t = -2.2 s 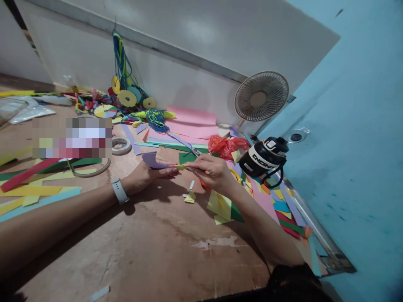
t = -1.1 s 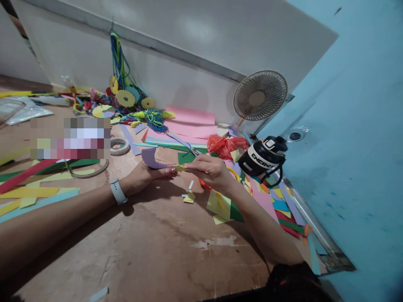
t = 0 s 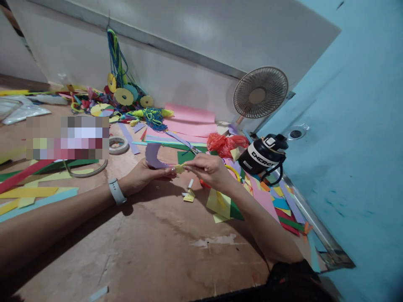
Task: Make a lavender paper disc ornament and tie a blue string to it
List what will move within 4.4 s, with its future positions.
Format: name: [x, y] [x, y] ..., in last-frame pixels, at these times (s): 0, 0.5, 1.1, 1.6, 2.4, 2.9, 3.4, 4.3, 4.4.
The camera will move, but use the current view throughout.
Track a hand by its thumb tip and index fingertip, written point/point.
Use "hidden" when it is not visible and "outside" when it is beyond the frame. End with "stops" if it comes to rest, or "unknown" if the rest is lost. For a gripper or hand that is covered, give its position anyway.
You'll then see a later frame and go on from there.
small yellow paper piece: [190, 196] [190, 196] [190, 196] [190, 196] [189, 180] [189, 170] [180, 169] hidden hidden
left hand: [174, 171]/[177, 168] [174, 170]/[175, 172] [174, 168]/[174, 171] [174, 169]/[174, 170] [170, 162]/[174, 157] [171, 163]/[174, 161] unknown
right hand: [186, 168]/[182, 167] [183, 168]/[180, 167] [183, 166]/[179, 165] [182, 168]/[179, 168] [192, 196]/[188, 196] [190, 167]/[189, 162] [182, 162]/[181, 158] [174, 163]/[172, 166] [174, 163]/[172, 165]

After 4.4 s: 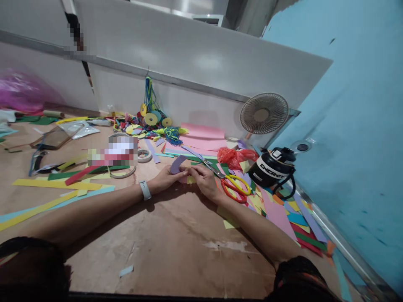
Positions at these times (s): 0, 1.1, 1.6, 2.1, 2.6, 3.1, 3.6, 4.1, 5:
curved lavender paper arc with yellow tip: [176, 167] [171, 161] stops
left hand: [191, 173]/[191, 173] [187, 166]/[186, 167] stops
right hand: [190, 168]/[187, 170] [198, 167]/[196, 168] [196, 169]/[194, 169] [197, 169]/[195, 170] [196, 170]/[195, 170] [196, 171]/[194, 170] stops

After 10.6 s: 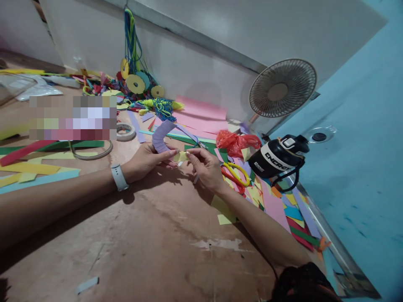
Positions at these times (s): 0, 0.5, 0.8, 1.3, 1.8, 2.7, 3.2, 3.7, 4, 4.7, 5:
curved lavender paper arc with yellow tip: [159, 141] [158, 141] [158, 140] [167, 145] [166, 146] [168, 149] stops
left hand: [180, 153]/[178, 152] [180, 154]/[177, 154] [179, 151]/[176, 151] [179, 151]/[180, 165] [181, 157]/[181, 163] [185, 161]/[183, 167] stops
right hand: [188, 155]/[185, 153] [191, 152]/[190, 156] [192, 153]/[190, 155] [189, 155]/[187, 151] [185, 161]/[185, 153] [186, 165]/[179, 160] [186, 162]/[182, 159] [184, 171]/[178, 163] [187, 169]/[180, 164] [187, 169]/[181, 163] [186, 162]/[189, 169]

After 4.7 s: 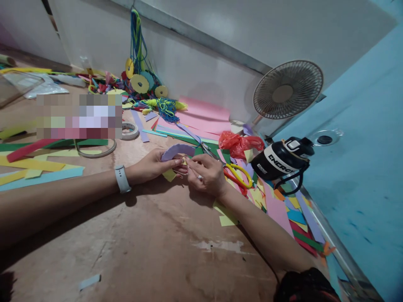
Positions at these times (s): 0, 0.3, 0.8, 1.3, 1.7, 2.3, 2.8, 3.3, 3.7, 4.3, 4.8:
curved lavender paper arc with yellow tip: [173, 151] [172, 150] [172, 152] [172, 152] [172, 154] [175, 156] [172, 150] [172, 149] [165, 137] [159, 147] [158, 147]
small yellow paper piece: [185, 161] [185, 160] [185, 160] [185, 159] [185, 159] [186, 160] [186, 161] [187, 157] [191, 153] [192, 149] [191, 149]
left hand: [187, 163]/[187, 166] [186, 162]/[187, 165] [187, 165]/[186, 171] [184, 164]/[186, 167] [185, 165]/[186, 170] [189, 170]/[188, 177] [187, 162]/[187, 171] [186, 154]/[187, 168] [173, 136]/[179, 145] [185, 156]/[185, 150] [185, 155]/[186, 151]
right hand: [190, 169]/[184, 163] [189, 162]/[192, 170] [190, 161]/[192, 170] [187, 162]/[181, 159] [188, 162]/[182, 162] [190, 160]/[188, 166] [189, 159]/[188, 164] [191, 155]/[190, 157] [194, 150]/[194, 156] [204, 148]/[199, 145] [204, 151]/[196, 146]

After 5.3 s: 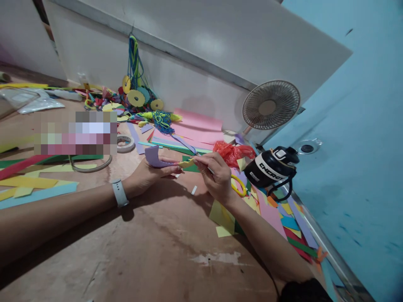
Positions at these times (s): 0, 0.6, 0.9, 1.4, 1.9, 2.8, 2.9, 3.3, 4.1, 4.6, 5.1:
curved lavender paper arc with yellow tip: [155, 160] [155, 160] [155, 160] [154, 160] [156, 159] [160, 161] [160, 161] [159, 160] [159, 168] stops
small yellow paper piece: [187, 163] [187, 163] [187, 163] [184, 164] [186, 164] [187, 169] [187, 170] [188, 165] [181, 172] [173, 173] [175, 172]
left hand: [181, 168]/[182, 163] [180, 168]/[182, 164] [180, 167]/[182, 163] [179, 166]/[182, 162] [179, 169]/[180, 165] [182, 173]/[180, 172] [182, 174]/[180, 173] [181, 171]/[181, 169] [161, 148]/[174, 149] [154, 144]/[167, 149] [159, 145]/[170, 148]
right hand: [199, 164]/[192, 159] [198, 164]/[190, 159] [196, 166]/[188, 161] [196, 170]/[187, 167] [197, 165]/[190, 159] [193, 166]/[189, 165] [192, 167]/[188, 167] [192, 163]/[188, 160] [181, 164]/[182, 172] [172, 164]/[172, 170] [176, 162]/[176, 168]

